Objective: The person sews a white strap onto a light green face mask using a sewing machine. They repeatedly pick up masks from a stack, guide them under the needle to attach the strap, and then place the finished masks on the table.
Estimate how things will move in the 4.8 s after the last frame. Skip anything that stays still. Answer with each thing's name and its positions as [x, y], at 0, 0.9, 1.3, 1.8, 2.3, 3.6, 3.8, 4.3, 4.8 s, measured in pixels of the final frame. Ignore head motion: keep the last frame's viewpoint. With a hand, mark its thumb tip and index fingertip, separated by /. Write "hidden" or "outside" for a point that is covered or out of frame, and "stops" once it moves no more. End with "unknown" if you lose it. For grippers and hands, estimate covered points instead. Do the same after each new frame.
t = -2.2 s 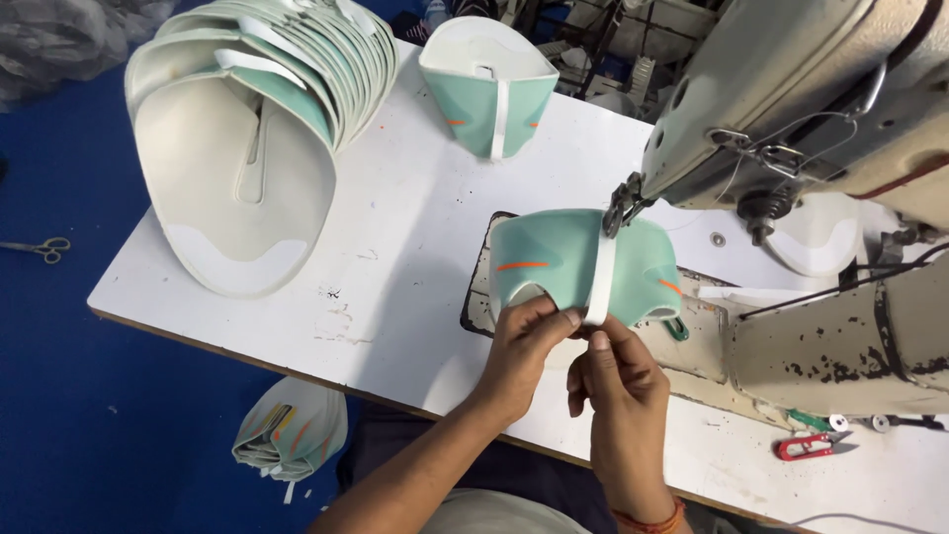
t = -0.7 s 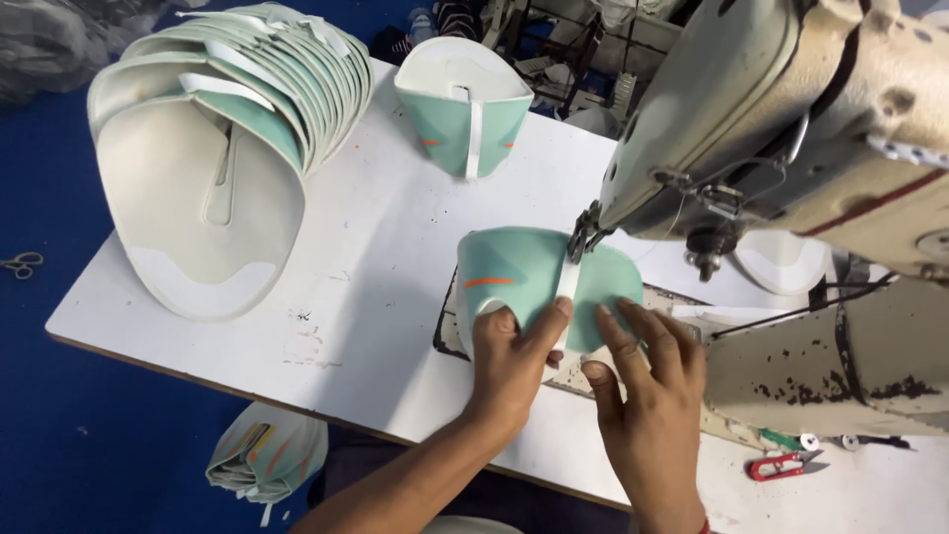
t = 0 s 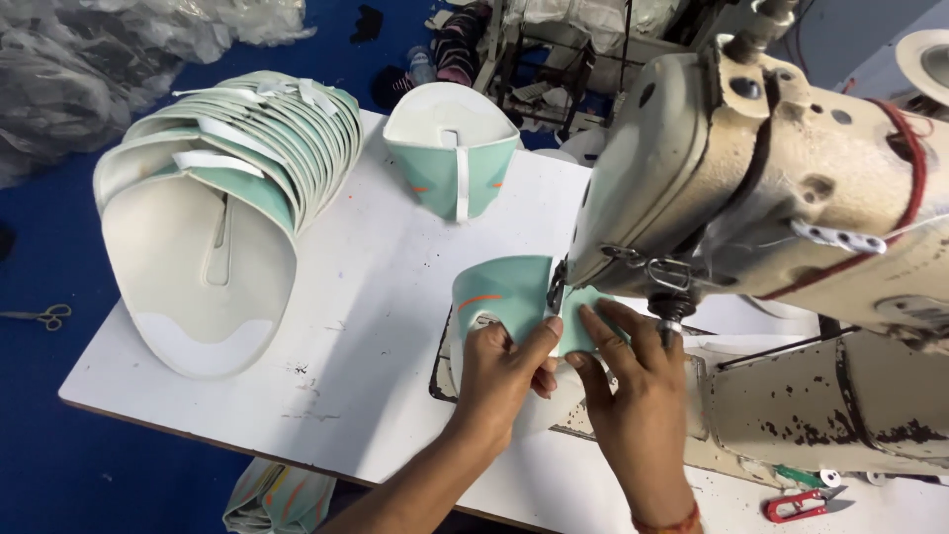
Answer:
light green mask with white strap: [531, 309] [536, 311] [539, 308] [531, 309] [523, 304] [545, 339] [545, 331] [537, 328] [535, 334]
left hand: [554, 323]/[552, 357] [530, 351]/[555, 327] [542, 342]/[547, 336] [531, 352]/[528, 352] [540, 323]/[540, 357] [522, 338]/[523, 331] [531, 306]/[548, 308] [548, 305]/[550, 294] [544, 300]/[550, 292]
right hand: [570, 355]/[583, 311] [588, 363]/[572, 324] [590, 367]/[579, 327] [609, 385]/[555, 323] [561, 351]/[572, 319] [586, 355]/[609, 330] [564, 374]/[591, 337] [549, 357]/[592, 290] [544, 349]/[587, 293]

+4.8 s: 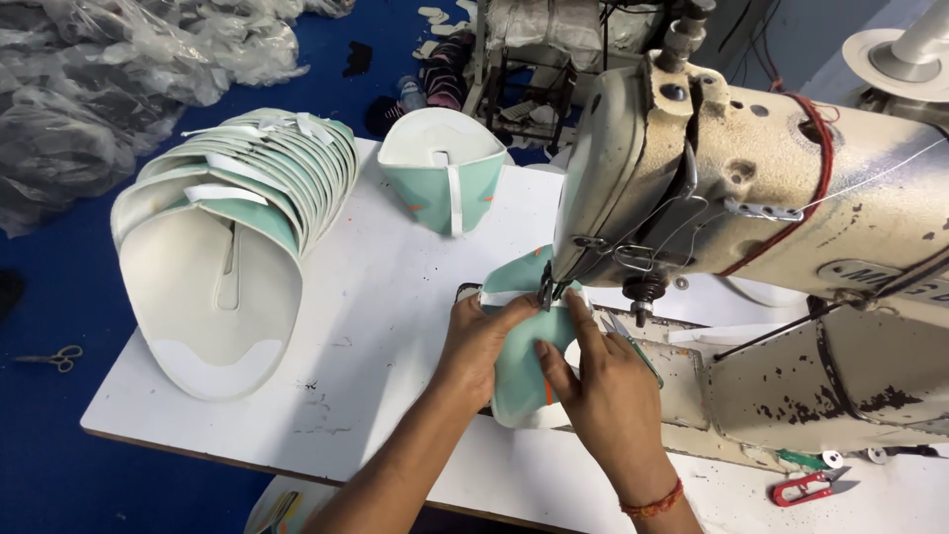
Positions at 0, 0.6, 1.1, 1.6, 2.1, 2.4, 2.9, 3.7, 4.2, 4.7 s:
light green mask with white strap: [531, 335] [529, 320] [537, 309] [533, 310] [532, 294] [525, 277] [528, 271] [539, 279] stops
light green mask with white strap: [212, 297] [212, 297] [212, 297] [212, 297] [212, 297] [212, 297] [212, 297] [212, 297] [218, 287] [605, 476]
left hand: [536, 302]/[542, 294] [545, 358]/[550, 380] [542, 334]/[538, 341] [538, 328]/[538, 345] [538, 325]/[538, 349] [530, 307]/[540, 335] [532, 300]/[536, 323] [495, 318]/[496, 331] [304, 349]/[247, 287] unknown
right hand: [538, 347]/[576, 292] [587, 372]/[590, 318] [585, 373]/[563, 326] [593, 385]/[563, 327] [600, 387]/[561, 331] [602, 371]/[563, 313] [703, 376]/[706, 354] [795, 444]/[816, 441] [539, 461]/[545, 457] [638, 474]/[602, 437]

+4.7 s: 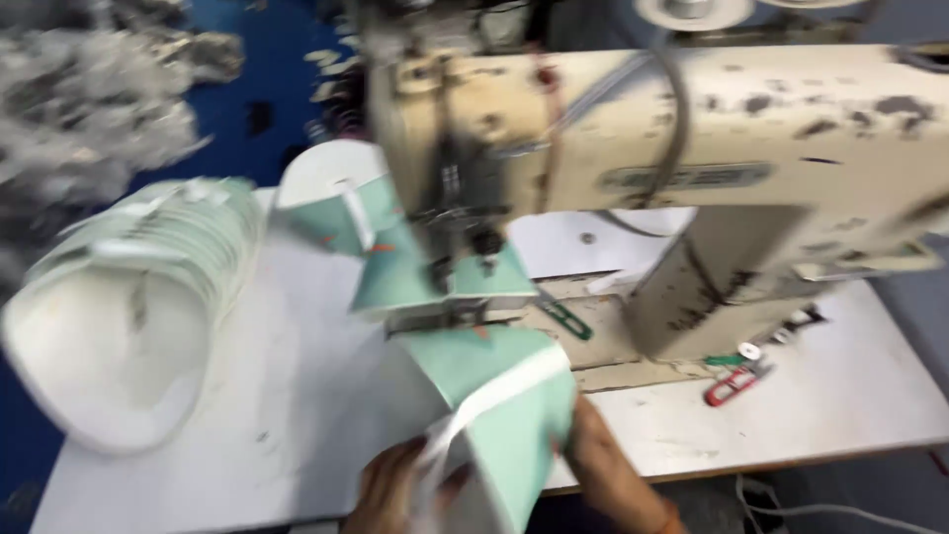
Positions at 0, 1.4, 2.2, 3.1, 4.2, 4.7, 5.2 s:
light green mask with white strap: [482, 415] [373, 448] [404, 497] [438, 478] [441, 495] [434, 376] [441, 313]
right hand: [555, 419]/[522, 397] outside outside outside/[507, 513] [517, 533]/[525, 515] [493, 351]/[526, 331] [480, 297]/[516, 307]

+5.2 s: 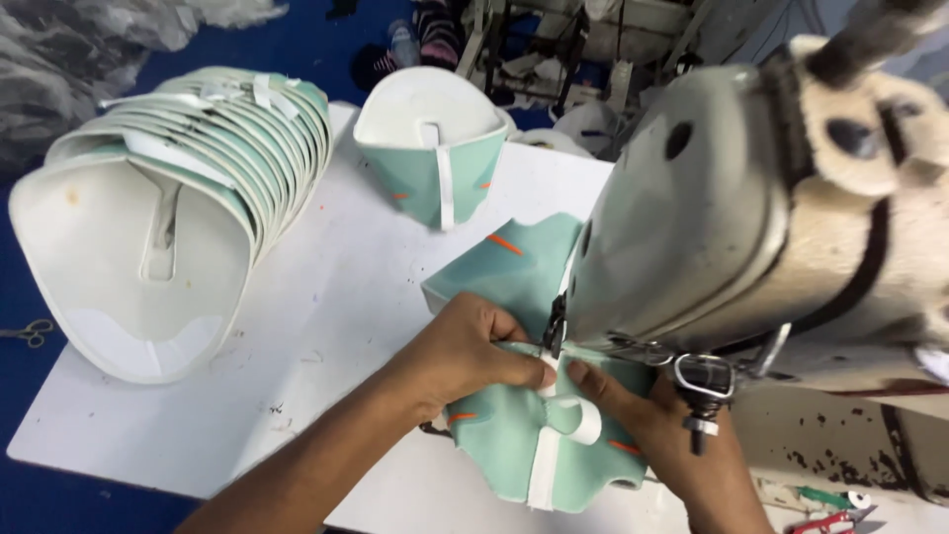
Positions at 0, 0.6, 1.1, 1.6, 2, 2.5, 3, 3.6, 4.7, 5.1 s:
light green mask with white strap: [549, 423] [554, 417] [558, 415] [565, 419] [557, 419] [565, 405] [548, 425] [559, 412] [533, 404] [540, 410]
left hand: [547, 382]/[534, 376] [553, 392]/[553, 367] [556, 388]/[558, 360] [559, 400]/[563, 359] [559, 390]/[552, 361] [556, 372]/[551, 350] [553, 395]/[537, 363] [533, 383]/[515, 333] outside/[559, 445] [541, 432]/[563, 443]
right hand: [579, 368]/[616, 386] [595, 370]/[612, 363] [598, 368]/[616, 358] [923, 513]/outside [653, 371]/[656, 367] [653, 318]/[661, 306] [586, 463]/[588, 423] [579, 468]/[598, 393] [621, 454]/[600, 420] [630, 461]/[608, 428]

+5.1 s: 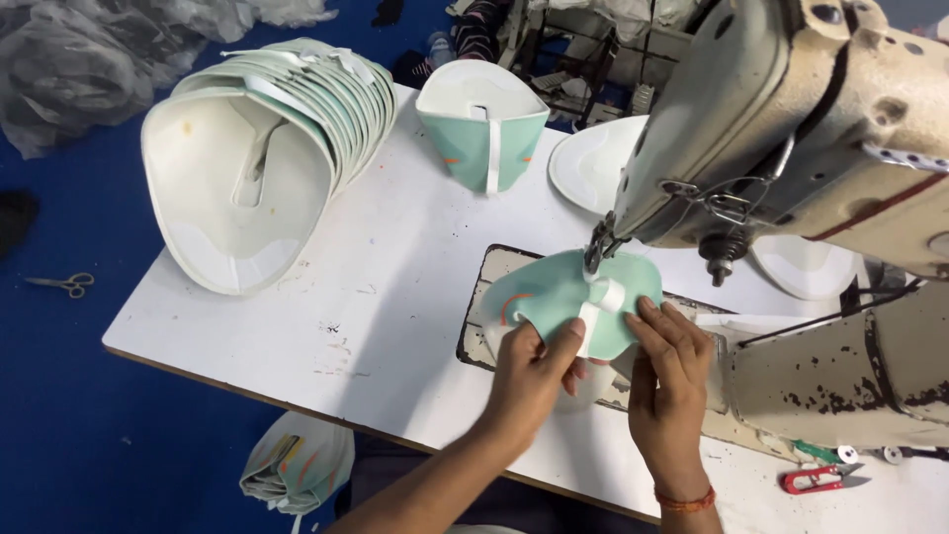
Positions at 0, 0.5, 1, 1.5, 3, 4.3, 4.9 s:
light green mask with white strap: [572, 309] [573, 303] [572, 303] [571, 301] [565, 277] [582, 285] [575, 288]
left hand: [573, 322]/[588, 338] [569, 337]/[573, 339] [566, 339]/[571, 348] [561, 339]/[576, 351] [579, 275]/[581, 291] [587, 282]/[588, 304] [588, 282]/[583, 315]
right hand: [642, 353]/[628, 319] [609, 317]/[596, 320] [622, 349]/[603, 349] [591, 354]/[575, 347] [591, 320]/[610, 258] [602, 308]/[619, 271] [607, 311]/[623, 272]

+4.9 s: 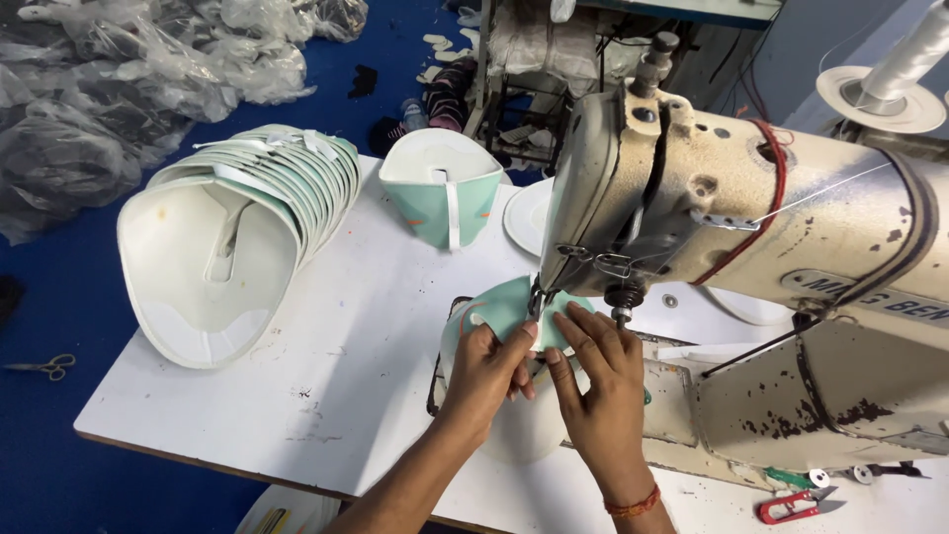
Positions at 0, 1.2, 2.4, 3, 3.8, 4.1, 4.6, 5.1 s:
left hand: [531, 327]/[531, 358] [530, 326]/[527, 355] [518, 317]/[522, 306] [518, 308]/[518, 296] [519, 307]/[518, 299] [519, 310]/[517, 303] [532, 364]/[538, 383] [524, 342]/[516, 336]
right hand: [549, 353]/[559, 316] [545, 355]/[561, 316] [531, 366]/[575, 310] [528, 364]/[555, 301] [532, 355]/[557, 298] [535, 357]/[558, 299] [593, 357]/[596, 309] [570, 383]/[550, 334]

